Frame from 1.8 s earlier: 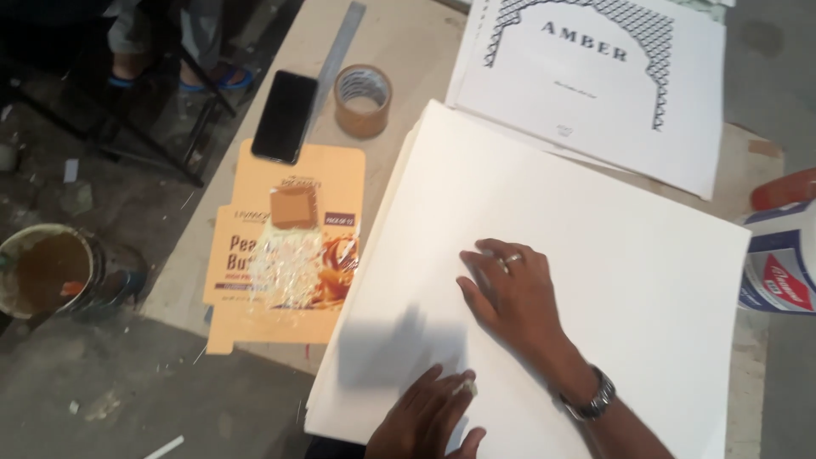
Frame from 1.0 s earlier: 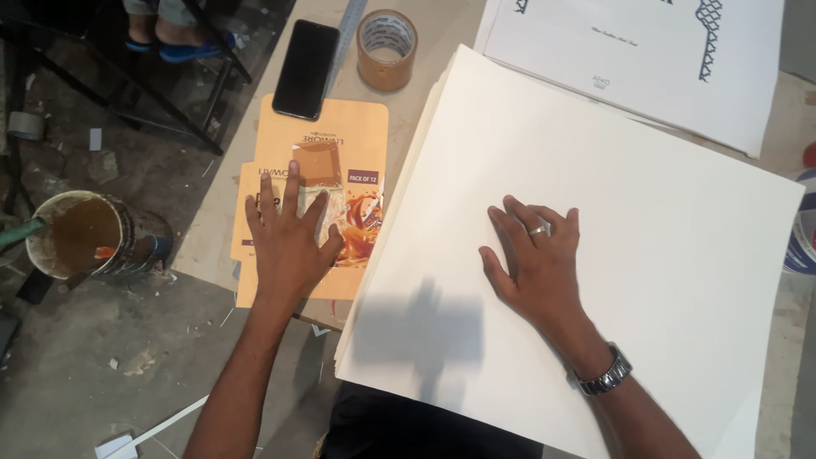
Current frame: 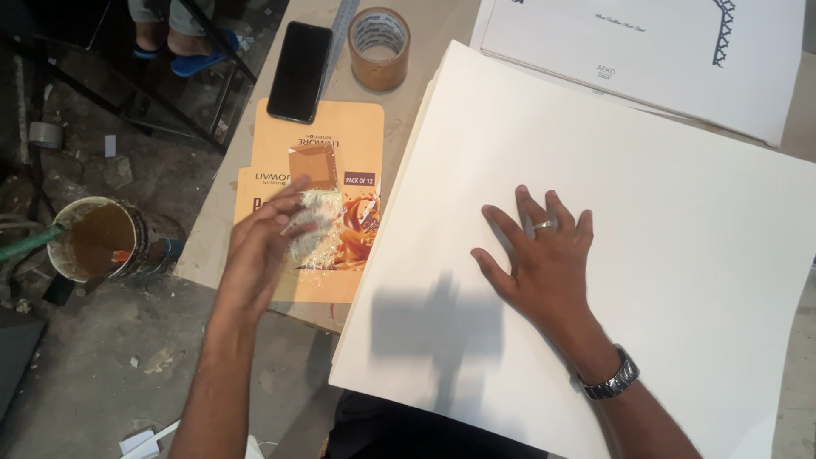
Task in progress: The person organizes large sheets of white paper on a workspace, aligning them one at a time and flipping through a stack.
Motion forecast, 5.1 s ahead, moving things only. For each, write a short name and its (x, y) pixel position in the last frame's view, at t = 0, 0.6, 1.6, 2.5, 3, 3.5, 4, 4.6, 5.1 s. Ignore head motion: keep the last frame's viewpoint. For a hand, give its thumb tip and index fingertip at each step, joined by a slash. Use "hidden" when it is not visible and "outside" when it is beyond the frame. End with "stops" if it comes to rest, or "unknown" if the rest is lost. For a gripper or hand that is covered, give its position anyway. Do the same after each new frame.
left hand: (282, 220)/(300, 204) (334, 225)/(336, 202) (433, 75)/(442, 71) (422, 102)/(435, 96) (377, 212)/(398, 200) (329, 350)/(349, 344) (310, 361)/(342, 344) (311, 349)/(344, 334) (422, 74)/(441, 54)
right hand: (479, 253)/(492, 211) (475, 251)/(496, 199) (475, 262)/(501, 200) (477, 263)/(501, 201) (477, 259)/(499, 202) (479, 260)/(499, 207) (477, 257)/(498, 205) (478, 249)/(502, 195) (479, 247)/(507, 191)

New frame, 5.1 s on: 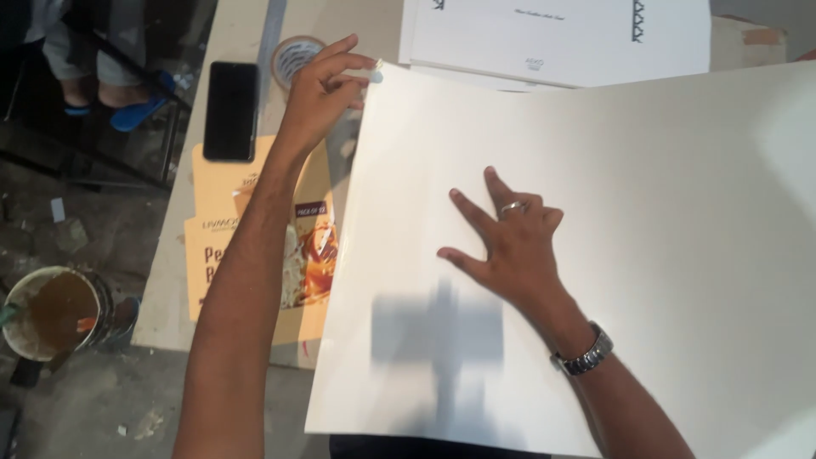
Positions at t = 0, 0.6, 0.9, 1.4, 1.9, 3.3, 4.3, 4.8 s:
left hand: (355, 90)/(370, 67) (355, 73)/(370, 69) (353, 83)/(366, 80) (359, 85)/(371, 80) (347, 84)/(373, 77) (288, 436)/(307, 434) (338, 132)/(356, 95) (347, 101)/(369, 79)

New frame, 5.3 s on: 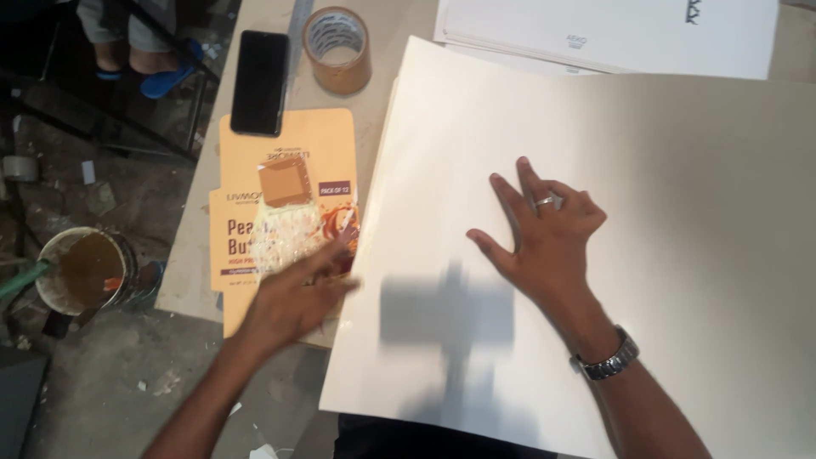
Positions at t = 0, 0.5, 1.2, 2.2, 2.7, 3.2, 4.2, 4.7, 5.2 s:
large white paper sheet: (580, 255) (580, 255) (552, 279) outside outside outside outside hidden hidden
left hand: (348, 289)/(355, 275) (365, 444)/(360, 431) (461, 433)/(483, 364) (497, 401)/(488, 345) (489, 387)/(488, 351) (488, 384)/(486, 353) (494, 385)/(489, 351) (496, 407)/(486, 355) (452, 402)/(414, 343)
right hand: (471, 238)/(495, 183) (475, 244)/(500, 192) (512, 407)/(527, 328) (574, 86)/(580, 72) (538, 67)/(551, 59) (528, 74)/(559, 57) (523, 62)/(534, 37) (487, 260)/(483, 251) (471, 275)/(468, 237)

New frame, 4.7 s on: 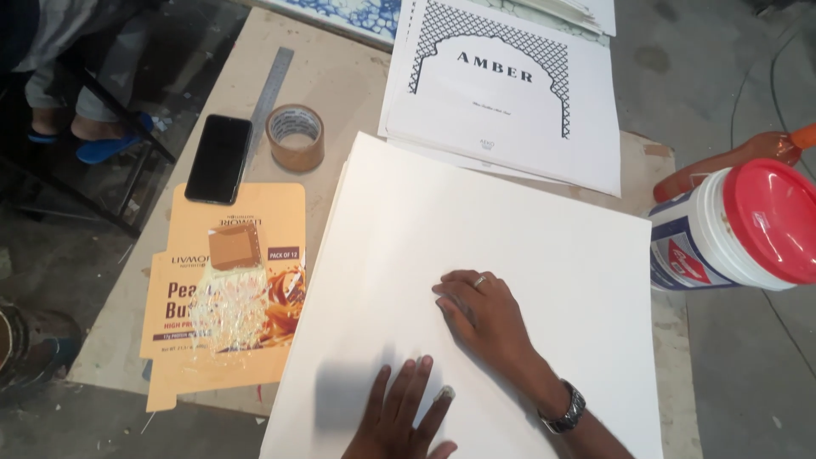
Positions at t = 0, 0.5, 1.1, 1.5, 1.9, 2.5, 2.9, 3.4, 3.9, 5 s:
left hand: (454, 443)/(443, 390) (413, 438)/(380, 376) (284, 388)/(245, 346) (244, 304)/(225, 275) (243, 305)/(230, 281) (302, 231)/(315, 208) (356, 153)/(365, 135) (352, 151)/(361, 140) (349, 143)/(365, 134) (333, 202)/(348, 195)
right hand: (442, 301)/(438, 294) (429, 315)/(426, 281) (425, 306)/(429, 273) (428, 302)/(433, 270) (409, 305)/(419, 261) (409, 301)/(426, 251) stops

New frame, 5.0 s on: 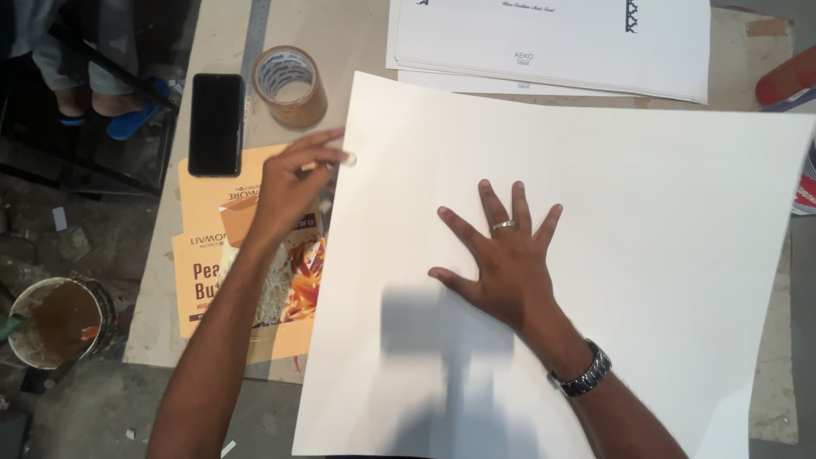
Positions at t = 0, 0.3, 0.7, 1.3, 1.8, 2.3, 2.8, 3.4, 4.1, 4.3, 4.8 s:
left hand: (329, 169)/(346, 158) (311, 253)/(329, 242) (297, 410)/(307, 404) (270, 401)/(302, 400) (269, 403)/(306, 397) (307, 243)/(334, 212) (330, 101)/(362, 75) (310, 273)/(335, 269) (274, 438)/(305, 429) (271, 429)/(307, 422) (323, 214)/(345, 210)

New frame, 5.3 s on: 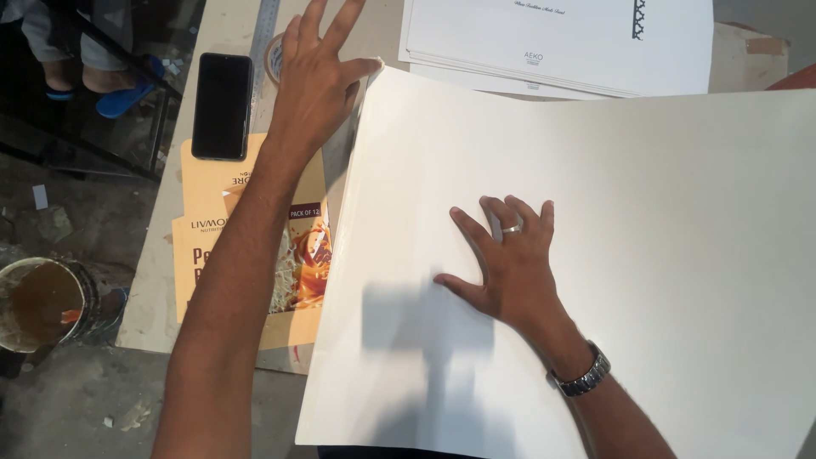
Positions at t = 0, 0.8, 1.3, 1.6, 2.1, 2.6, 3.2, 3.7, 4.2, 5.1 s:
large white paper sheet: (561, 274) (561, 274) (555, 304) (558, 289) (594, 147) (595, 14) outside outside outside hidden
left hand: (354, 76)/(372, 75) (352, 315)/(348, 294) outside/(450, 384) outside/(441, 399) (454, 448)/(460, 424) (464, 432)/(453, 381) (458, 399)/(454, 385) unknown
right hand: (441, 281)/(457, 213) (443, 275)/(463, 217) (476, 366)/(477, 310) outside/(471, 383) (535, 258)/(519, 229) (519, 72)/(520, 65) (487, 65)/(514, 59) (488, 65)/(515, 60) (473, 109)/(475, 97) (448, 276)/(446, 245)

